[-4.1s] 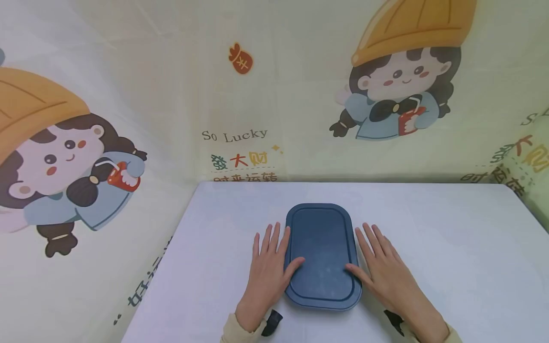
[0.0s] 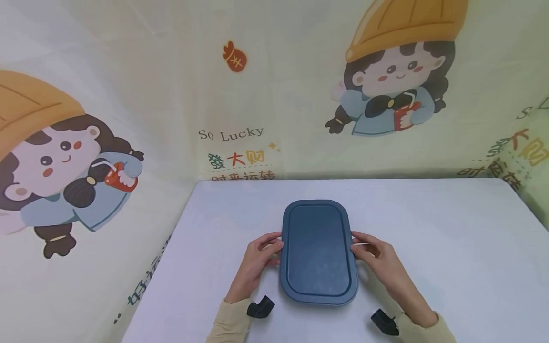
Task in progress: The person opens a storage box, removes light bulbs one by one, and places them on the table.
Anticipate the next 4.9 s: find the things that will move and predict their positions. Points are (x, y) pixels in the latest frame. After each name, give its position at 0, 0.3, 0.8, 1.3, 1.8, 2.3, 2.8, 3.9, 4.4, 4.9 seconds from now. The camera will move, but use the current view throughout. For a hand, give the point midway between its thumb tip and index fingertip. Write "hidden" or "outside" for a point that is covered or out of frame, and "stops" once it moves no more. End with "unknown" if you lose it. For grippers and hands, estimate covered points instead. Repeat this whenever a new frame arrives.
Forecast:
dark blue box lid: (317, 251) (318, 250) (317, 248) (312, 246) (304, 244) (292, 243) (275, 242) (248, 247) (238, 251) (230, 256)
left hand: (282, 242) (283, 242) (281, 240) (277, 237) (269, 234) (257, 233) (240, 234) (215, 240) (207, 245) (202, 249)
right hand: (352, 240) (352, 240) (353, 239) (348, 237) (339, 237) (326, 237) (307, 235) (276, 240) (262, 245) (254, 251)

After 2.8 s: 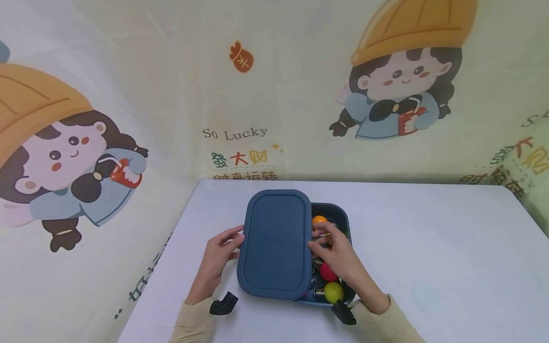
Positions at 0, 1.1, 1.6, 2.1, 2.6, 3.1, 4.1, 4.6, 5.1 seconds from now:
dark blue box lid: (276, 243) (249, 248) (239, 252) (231, 256) (229, 256) stops
left hand: (242, 234) (217, 239) (209, 244) (203, 248) (202, 252) (200, 254) (196, 256) (199, 250) (216, 246)
right hand: (309, 238) (278, 242) (264, 246) (256, 252) (252, 252) (250, 255) (247, 253) (246, 252) (254, 247)

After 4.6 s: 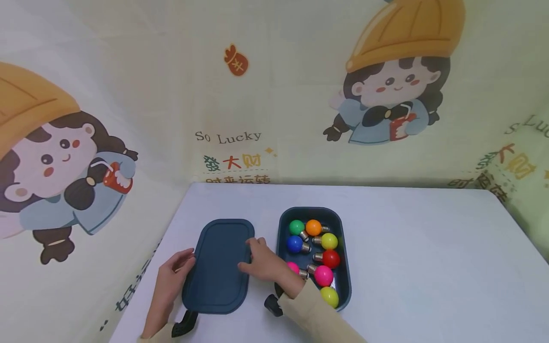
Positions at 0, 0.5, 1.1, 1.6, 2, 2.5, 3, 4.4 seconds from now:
left hand: (191, 256) (209, 251) (231, 251) (250, 248) (261, 248) (273, 250) (278, 252) (278, 253)
right hand: (240, 257) (248, 252) (264, 241) (282, 234) (296, 230) (310, 229) stops

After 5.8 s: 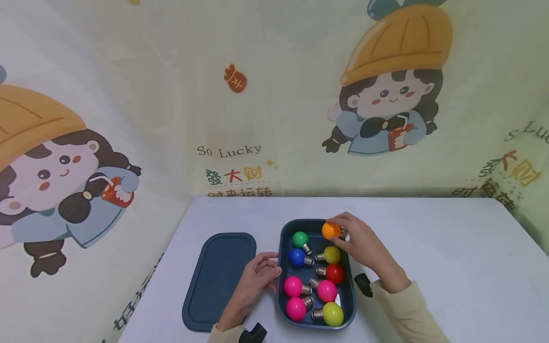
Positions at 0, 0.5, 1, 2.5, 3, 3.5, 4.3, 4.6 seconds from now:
orange light bulb: (333, 231) (345, 229) (356, 230) (355, 234) (360, 246) stops
right hand: (329, 234) (344, 231) (355, 234) (354, 234) (350, 231) (334, 226) (300, 233) (296, 235)

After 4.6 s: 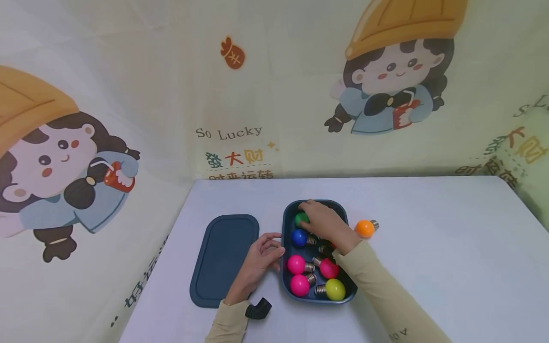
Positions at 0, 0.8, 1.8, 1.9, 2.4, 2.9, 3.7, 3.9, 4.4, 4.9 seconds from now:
green light bulb: (302, 220) (300, 222) (312, 218) (316, 217) (331, 220) (348, 223) (371, 230) (374, 238) (378, 244) (374, 247)
right hand: (299, 218) (299, 223) (311, 220) (315, 221) (332, 224) (349, 228) (372, 236) (377, 244) (381, 251) (377, 254)

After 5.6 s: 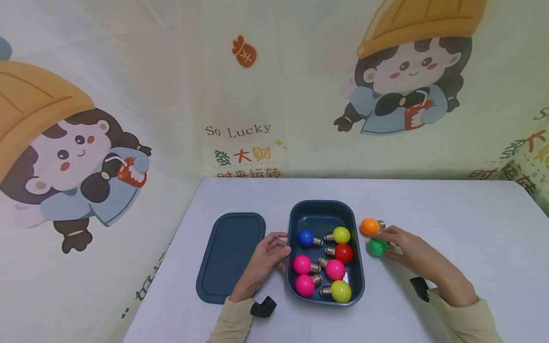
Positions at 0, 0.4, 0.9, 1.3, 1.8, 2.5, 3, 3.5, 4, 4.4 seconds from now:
right hand: (381, 252) (383, 251) (382, 245) (370, 239) (352, 237) (328, 234) (314, 234) (306, 237) stops

